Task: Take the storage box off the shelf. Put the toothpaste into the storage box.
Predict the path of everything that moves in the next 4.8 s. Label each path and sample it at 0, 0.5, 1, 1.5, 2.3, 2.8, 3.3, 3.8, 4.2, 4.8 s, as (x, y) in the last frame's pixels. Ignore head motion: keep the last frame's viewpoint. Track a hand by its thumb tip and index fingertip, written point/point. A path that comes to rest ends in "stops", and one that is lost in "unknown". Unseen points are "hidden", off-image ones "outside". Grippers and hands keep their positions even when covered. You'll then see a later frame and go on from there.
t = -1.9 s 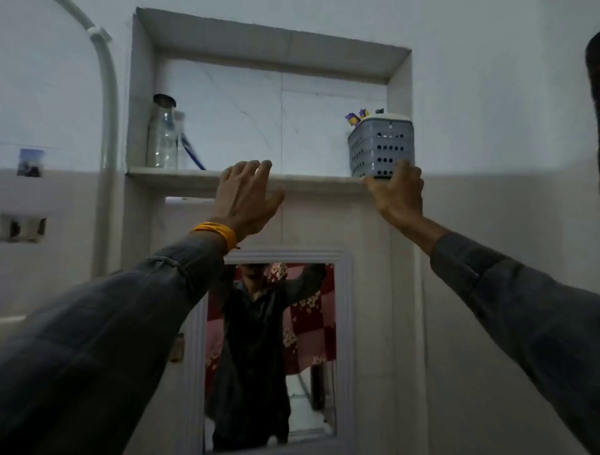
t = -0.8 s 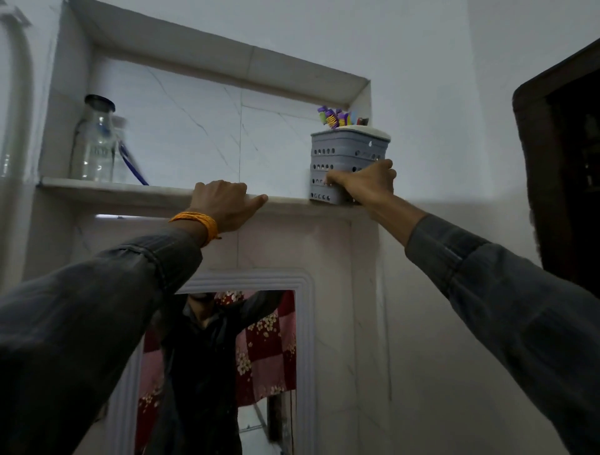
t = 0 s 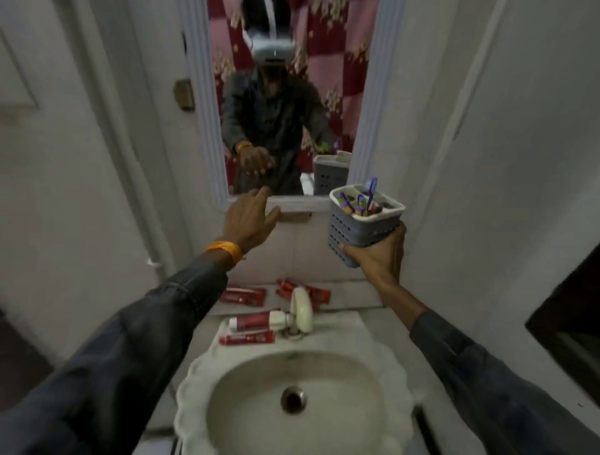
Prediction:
grey perforated storage box: (364, 223) (345, 304) (346, 311) stops
large red toothpaste tube: (251, 322) (251, 322) (267, 314) (257, 295) (343, 263) (352, 291) (349, 291) (350, 291) hidden hidden
small red toothpaste tube: (247, 338) (247, 338) (247, 338) (247, 338) (247, 338) (257, 337) (266, 336) (271, 264) (347, 263) (351, 291)
left hand: (279, 206)/(270, 196) (252, 305)/(252, 296) (265, 312)/(263, 309) (264, 291)/(255, 293) (335, 247)/(334, 253) (350, 279)/(343, 274) (265, 339)/(258, 330) (273, 256)/(267, 254) (350, 257)/(344, 254) (346, 272)/(340, 269)
right hand: (341, 244)/(386, 224) (319, 333)/(362, 309) (323, 334)/(363, 316) (321, 330)/(362, 313) (323, 331)/(362, 310) (324, 331)/(363, 311) (322, 331)/(358, 308) (323, 331)/(359, 308) (324, 331)/(363, 312) (324, 331)/(360, 313)

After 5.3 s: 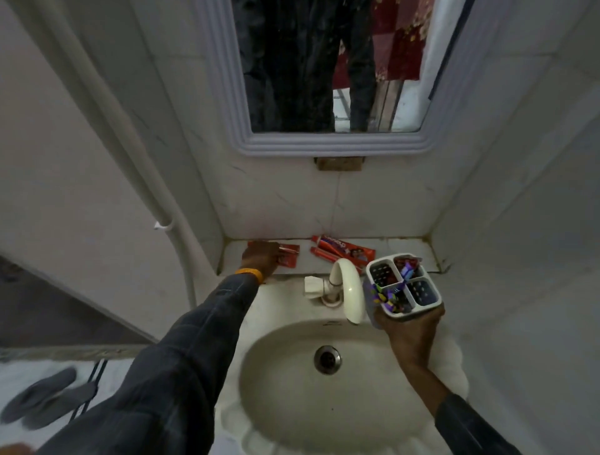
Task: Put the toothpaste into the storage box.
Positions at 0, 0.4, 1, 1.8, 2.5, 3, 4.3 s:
small red toothpaste tube: (284, 260) (289, 248) (390, 258) (387, 268) (390, 270) hidden hidden
large red toothpaste tube: (344, 249) (344, 249) (344, 249) (353, 247) (340, 210) (416, 264) (388, 271)
slim red toothpaste tube: (327, 255) (327, 255) (327, 255) (327, 255) (327, 255) hidden (336, 246)
left hand: (280, 258)/(281, 249) (293, 246)/(286, 242) (381, 259)/(377, 253) (337, 240)/(334, 228) (336, 224)/(331, 216) (386, 260)/(385, 252) (328, 252)/(323, 243)

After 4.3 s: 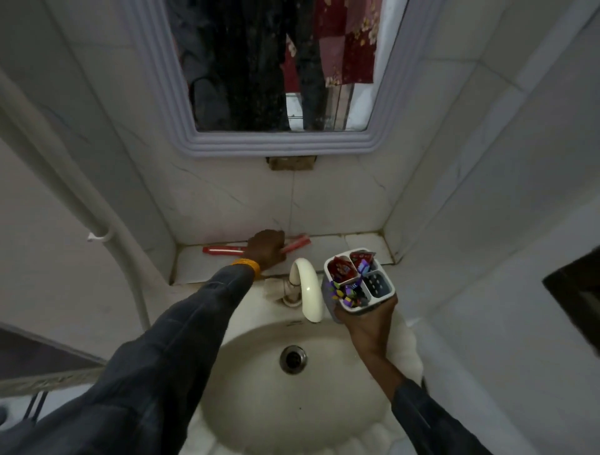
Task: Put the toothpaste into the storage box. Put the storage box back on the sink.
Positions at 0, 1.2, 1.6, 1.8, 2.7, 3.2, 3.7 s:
grey perforated storage box: (358, 283) (356, 283) (356, 283) (356, 285) (361, 298) (364, 279) (380, 226)
small red toothpaste tube: (363, 257) (360, 258) (360, 258) (360, 259) (365, 255) (368, 253) (387, 202)
large red toothpaste tube: (341, 268) (349, 275) (336, 270) (336, 269) (354, 270) (364, 270) (382, 200)
slim red toothpaste tube: (293, 246) (370, 281) (370, 280) (370, 281) (375, 277) (378, 274) (395, 220)
slim red toothpaste tube: (224, 250) (224, 250) (240, 252) (246, 250) (385, 289) (390, 280) (407, 223)
left hand: (287, 252)/(282, 244) (326, 236)/(320, 235) (228, 255)/(231, 242) (234, 254)/(233, 246) (388, 279)/(377, 274) (351, 229)/(342, 211) (343, 212)/(330, 189)
right hand: (330, 305)/(373, 277) (327, 305)/(369, 281) (325, 308)/(371, 280) (326, 309)/(371, 281) (327, 306)/(369, 283) (331, 294)/(378, 279) (353, 239)/(401, 229)

